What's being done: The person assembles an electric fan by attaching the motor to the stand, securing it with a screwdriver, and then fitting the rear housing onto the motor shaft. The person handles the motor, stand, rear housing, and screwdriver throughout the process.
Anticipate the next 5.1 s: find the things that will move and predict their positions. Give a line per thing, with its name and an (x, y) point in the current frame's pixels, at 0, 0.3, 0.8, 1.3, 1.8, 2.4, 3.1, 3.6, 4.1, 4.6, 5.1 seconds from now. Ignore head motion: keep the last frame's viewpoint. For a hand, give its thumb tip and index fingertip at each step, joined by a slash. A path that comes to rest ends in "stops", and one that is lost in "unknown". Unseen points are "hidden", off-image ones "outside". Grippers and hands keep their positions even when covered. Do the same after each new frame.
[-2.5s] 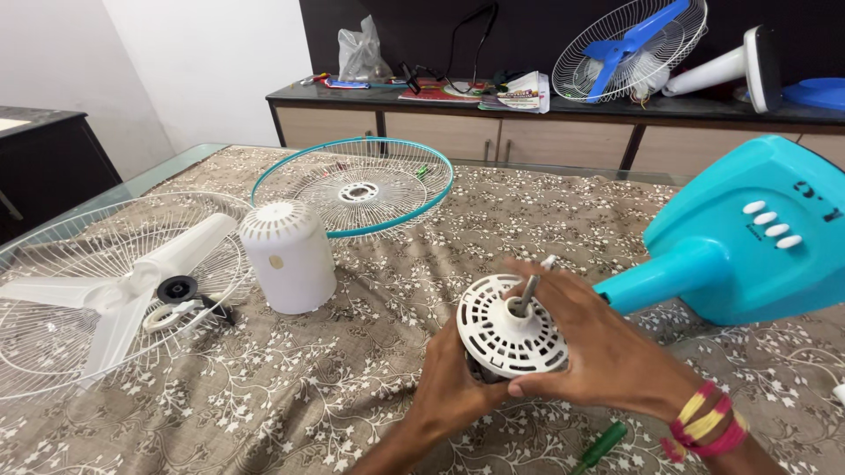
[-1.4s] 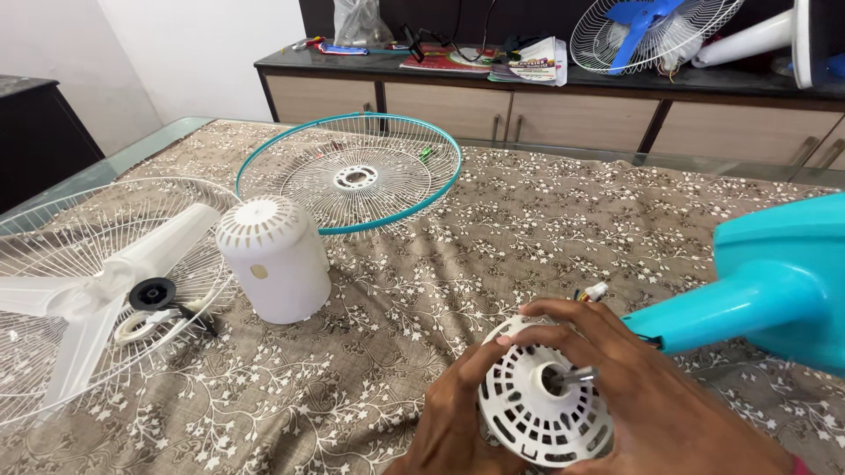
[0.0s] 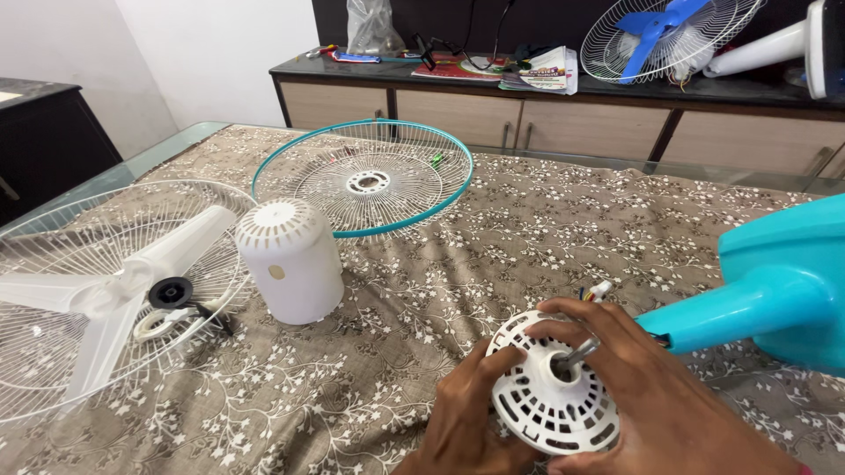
grey metal fan motor: (528, 429) (535, 422) (528, 411) (521, 401) (517, 396) (518, 417) (528, 404) (534, 398) (531, 387) (516, 378) (524, 365)
teal fan stand: (782, 293) (773, 293) (772, 319) (771, 322) (822, 303) outside outside outside (827, 298) (789, 289) (775, 277)
round white slotted motor cover: (554, 383) (571, 375) (573, 349) (561, 362) (535, 350) (548, 373) (537, 351) (533, 344) (527, 333) (512, 336) (535, 146)
left hand: (552, 421)/(525, 354) (564, 421)/(532, 350) (541, 423)/(526, 367) (534, 424)/(473, 317) (532, 425)/(468, 314) (553, 431)/(489, 303) (568, 417)/(480, 297) (555, 405)/(481, 304) (548, 399)/(474, 299) (547, 395)/(463, 297) (541, 398)/(493, 315)
right hand: (556, 473)/(544, 329) (591, 429)/(580, 274) (366, 367)/(360, 344) (360, 328)/(356, 304) (337, 329)/(330, 330) (542, 373)/(540, 357) (536, 367)/(543, 352) (529, 345)/(537, 333) (537, 315)/(551, 295) (528, 332)/(550, 327) (481, 199)/(501, 192)

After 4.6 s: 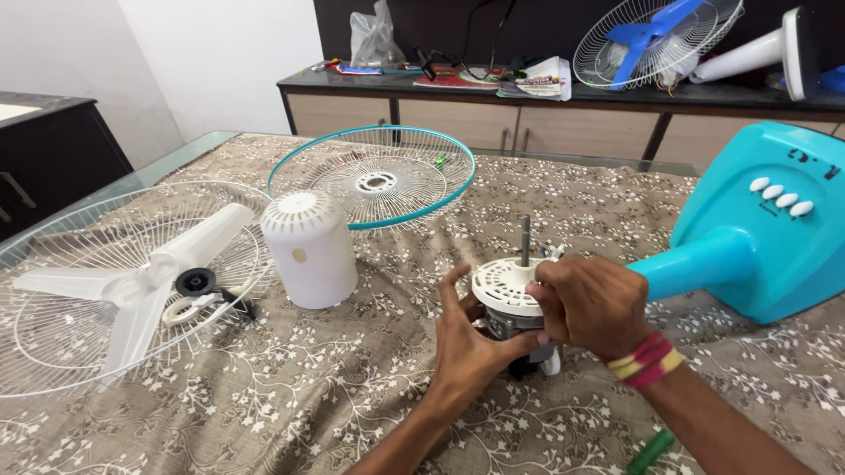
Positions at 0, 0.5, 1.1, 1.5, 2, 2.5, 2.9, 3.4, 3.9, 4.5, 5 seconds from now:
grey metal fan motor: (518, 330) (522, 320) (503, 321) (527, 308) (526, 319) (547, 340) (538, 339) (533, 340) (570, 340) (583, 346) (576, 345)
teal fan stand: (739, 235) (732, 228) (710, 243) (719, 236) (733, 234) (729, 221) (647, 203) (614, 197) (621, 194) stops
round white slotted motor cover: (512, 286) (529, 123) (381, 248) (376, 254) stops
left hand: (544, 339)/(469, 266) (539, 343)/(496, 282) (538, 339)/(505, 292) (538, 345)/(505, 295) (540, 340)/(503, 288) (540, 324)/(513, 324) (511, 313)/(536, 331) (510, 306)/(500, 363) (559, 364)/(511, 321) (563, 370)/(517, 349) (286, 254)/(285, 258)
right hand: (526, 281)/(544, 275) (483, 168)/(500, 162) (386, 257)/(382, 253) (383, 286)/(365, 292) (572, 295)/(572, 277) (567, 427)/(572, 295) (557, 402)/(556, 305) (556, 397)/(553, 307) (609, 400)/(591, 308) (638, 389)/(614, 321) (655, 369)/(647, 350)

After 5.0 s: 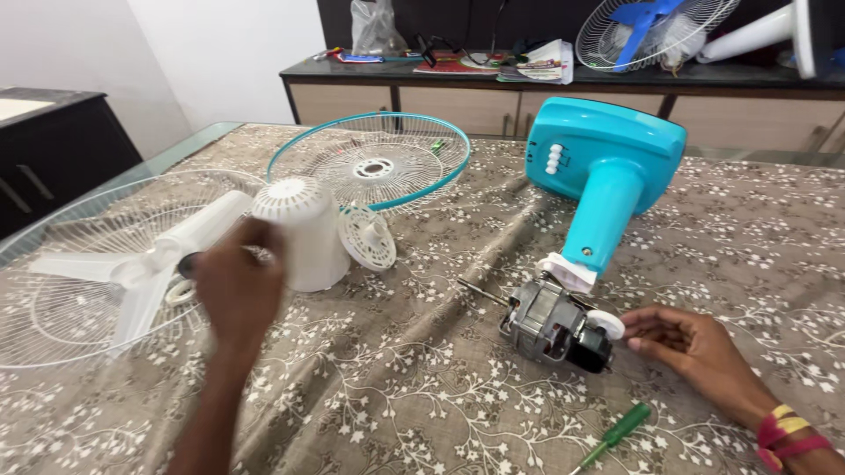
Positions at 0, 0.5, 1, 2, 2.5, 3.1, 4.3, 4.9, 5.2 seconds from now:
black gearbox cover with white knob: (232, 283) (232, 283) (234, 283) (546, 339) (576, 402) (584, 390) (584, 371) stops
left hand: (273, 233)/(273, 237) (190, 293)/(194, 270) (223, 279)/(234, 271) (531, 342)/(541, 330) (561, 402)/(561, 390) (557, 388)/(570, 373) (562, 366)/(559, 362) (575, 405)/(563, 364) (558, 419)/(578, 352)
right hand: (632, 344)/(626, 326) (622, 347)/(617, 334) (621, 345)/(618, 334) (632, 338)/(612, 320) (595, 409)/(586, 389) (598, 398)/(603, 372) (598, 383)/(617, 369) (601, 380)/(609, 363) (607, 382)/(609, 364)

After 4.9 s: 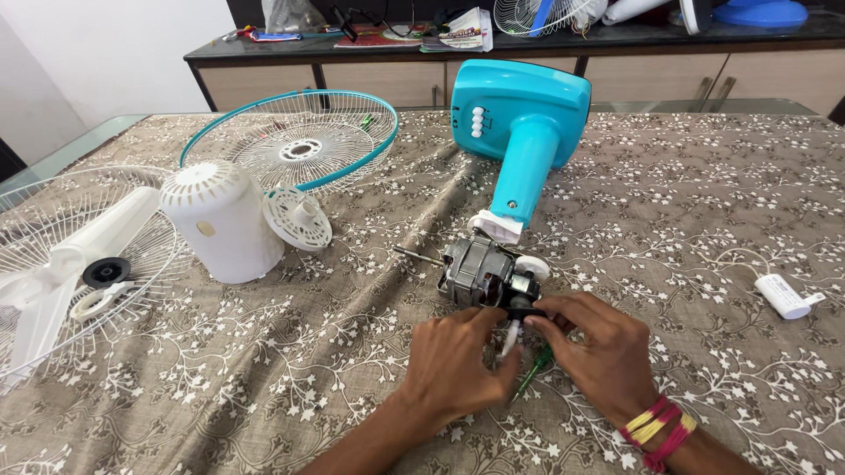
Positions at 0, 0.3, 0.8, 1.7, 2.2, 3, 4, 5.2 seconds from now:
left hand: (512, 352)/(499, 316) (498, 368)/(511, 303) (522, 355)/(511, 296) (509, 349)/(502, 293) (504, 352)/(500, 293) (523, 375)/(505, 334) (525, 360)/(513, 311) (518, 293)/(524, 272)
right hand: (534, 325)/(539, 308) (540, 326)/(540, 309) (549, 323)/(546, 306) (551, 328)/(550, 308) (553, 323)/(552, 311) (543, 331)/(545, 303) (539, 317)/(552, 279) (534, 318)/(548, 291)

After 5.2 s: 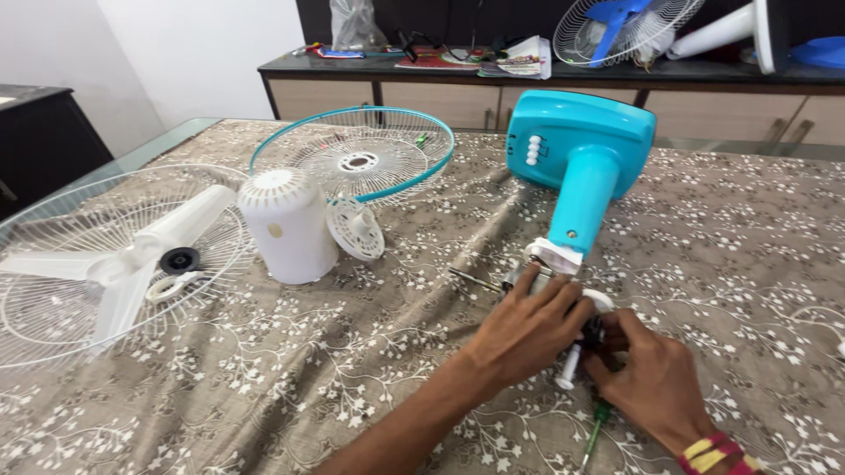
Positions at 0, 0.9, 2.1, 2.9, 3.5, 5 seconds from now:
grey metal fan motor: (541, 301) (542, 282) (524, 281) (520, 286) stops
teal fan stand: (584, 161) (532, 125) (515, 125) (498, 123) (478, 122) (489, 122)
black gearbox cover with white knob: (584, 340) (566, 245) (541, 252) (534, 254) stops
left hand: (573, 326)/(581, 304) (551, 256)/(536, 233) (544, 263)/(513, 185) (534, 269)/(529, 226) (524, 264)/(520, 228) (528, 265)/(526, 221)
right hand: (586, 353)/(602, 327) (603, 246)/(592, 209) (567, 258)/(557, 221) (319, 262)/(313, 263) (328, 271)/(327, 271) (311, 285)/(311, 281)

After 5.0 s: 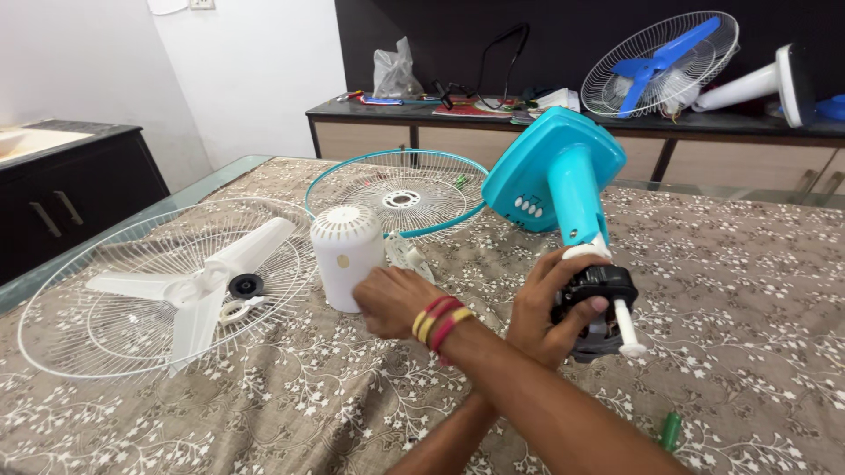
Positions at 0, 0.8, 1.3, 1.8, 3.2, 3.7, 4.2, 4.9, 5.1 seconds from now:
teal fan stand: (560, 172) (577, 176) stops
black gearbox cover with white knob: (606, 288) (583, 300) (594, 287) (588, 292) (594, 288) (599, 288) (604, 290) stops
right hand: (378, 315)/(378, 310) (602, 305)/(598, 275) (603, 307)/(606, 288) (600, 306)/(603, 292) (598, 308)/(611, 296) (604, 301)/(616, 292) (609, 301)/(630, 286) (602, 295)/(615, 284) (600, 297)/(610, 282)

